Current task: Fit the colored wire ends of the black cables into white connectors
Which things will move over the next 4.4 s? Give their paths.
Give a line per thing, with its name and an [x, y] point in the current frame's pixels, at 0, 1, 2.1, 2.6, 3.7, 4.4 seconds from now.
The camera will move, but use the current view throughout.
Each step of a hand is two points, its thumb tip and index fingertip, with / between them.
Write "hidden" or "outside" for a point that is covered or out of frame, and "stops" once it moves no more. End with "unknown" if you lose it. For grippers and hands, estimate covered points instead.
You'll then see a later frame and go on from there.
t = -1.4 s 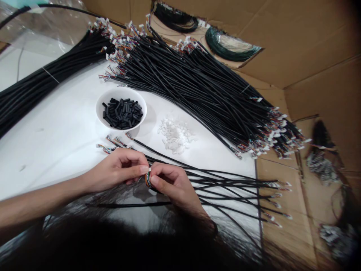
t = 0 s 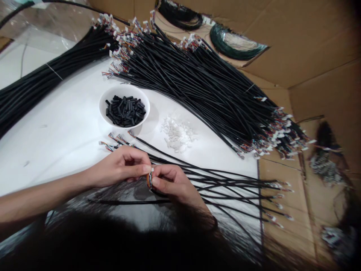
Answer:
left hand: [157, 168]/[146, 179] [154, 168]/[147, 179] [155, 169]/[146, 179] [156, 170]/[146, 179] [156, 172]/[143, 180] [155, 175]/[143, 182]

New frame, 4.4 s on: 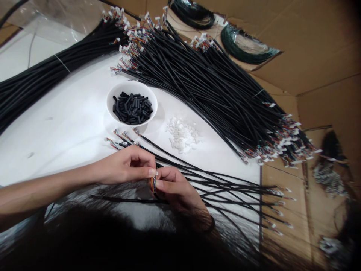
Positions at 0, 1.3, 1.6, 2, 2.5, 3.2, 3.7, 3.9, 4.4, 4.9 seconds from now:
black cable with white connector: [160, 196] [161, 198] [161, 197] [161, 195] [163, 196] [163, 194] [165, 192] stops
left hand: [161, 175]/[148, 181] [159, 174]/[151, 183] [157, 175]/[151, 183] [157, 175]/[149, 183] [160, 171]/[148, 181] [161, 172]/[147, 180] [161, 166]/[147, 174] [161, 164]/[148, 173] [159, 160]/[147, 170] [157, 163]/[147, 174]
right hand: [153, 182]/[153, 188] [155, 178]/[156, 186] [154, 179]/[156, 186] [154, 176]/[155, 183] [157, 176]/[157, 182] [155, 174]/[157, 183] [156, 174]/[157, 181] [158, 174]/[157, 180] [157, 173]/[153, 172] [155, 175]/[153, 172]

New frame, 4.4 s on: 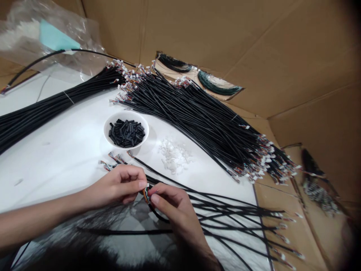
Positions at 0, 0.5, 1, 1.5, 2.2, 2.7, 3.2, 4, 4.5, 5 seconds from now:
black cable with white connector: [160, 217] [158, 217] [154, 213] [153, 214] [151, 218] stops
left hand: [150, 182]/[139, 193] [148, 185]/[138, 197] [146, 188]/[138, 201] [149, 191]/[139, 203] [152, 190]/[140, 204] [153, 190]/[138, 205] [154, 191]/[138, 205] [153, 193]/[138, 205] [152, 194]/[137, 203] [149, 199]/[137, 207]
right hand: [149, 196]/[145, 195] [146, 197]/[144, 195] [145, 198]/[145, 200] [147, 199]/[147, 208] [140, 209]/[145, 212] [142, 206]/[145, 215] [139, 205]/[145, 216] [140, 205]/[144, 215] stops

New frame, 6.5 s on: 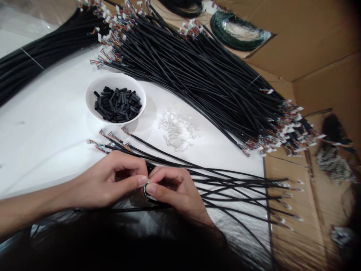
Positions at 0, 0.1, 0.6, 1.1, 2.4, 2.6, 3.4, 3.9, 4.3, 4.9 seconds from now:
black cable with white connector: [153, 201] [153, 201] [154, 198] [165, 192] [165, 194] [167, 196] [191, 185] [181, 175] [173, 160] [178, 167]
left hand: [149, 182]/[134, 193] [149, 180]/[135, 191] [154, 175]/[137, 184] [152, 174]/[135, 175] [149, 179]/[124, 187] [146, 181]/[128, 190] [61, 138]/[62, 146] [67, 146]/[62, 153] unknown
right hand: [142, 187]/[147, 193] [142, 188]/[147, 193] [138, 186]/[146, 188] [139, 187]/[144, 188] [146, 184]/[142, 183] [144, 186]/[142, 190] [212, 184]/[208, 182] [245, 182]/[237, 183] [270, 190]/[268, 188] [270, 184]/[273, 179]

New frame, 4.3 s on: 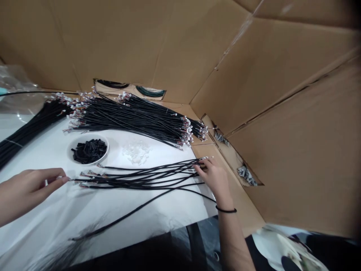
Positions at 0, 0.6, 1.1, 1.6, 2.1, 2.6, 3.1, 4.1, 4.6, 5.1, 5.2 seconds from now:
small bunch of black cables: [148, 178] [148, 178] [151, 179] [145, 181] [141, 177] [142, 180] [140, 182] [138, 180] [143, 178] stops
black cable with colored wire ends: [164, 193] [164, 193] [164, 193] [164, 193] [164, 193] [148, 197] [147, 188] [145, 187] [149, 185] stops
right hand: [195, 164]/[196, 164] [199, 162]/[200, 159] [163, 185]/[164, 165] [147, 184]/[142, 173] [137, 187]/[128, 177] [137, 202]/[136, 206] [128, 189]/[126, 193] [128, 188]/[124, 190] [129, 187]/[125, 177] stops

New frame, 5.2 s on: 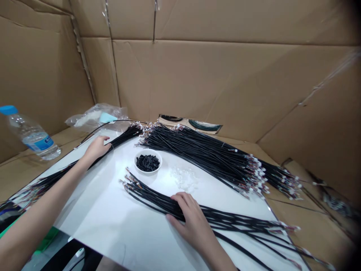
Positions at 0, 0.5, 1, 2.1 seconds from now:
black cable with colored wire ends: hidden [108, 141] [107, 140] [133, 102]
left hand: [114, 142]/[112, 139] [118, 139]/[116, 137] [120, 134]/[117, 132] [145, 71]/[150, 87]

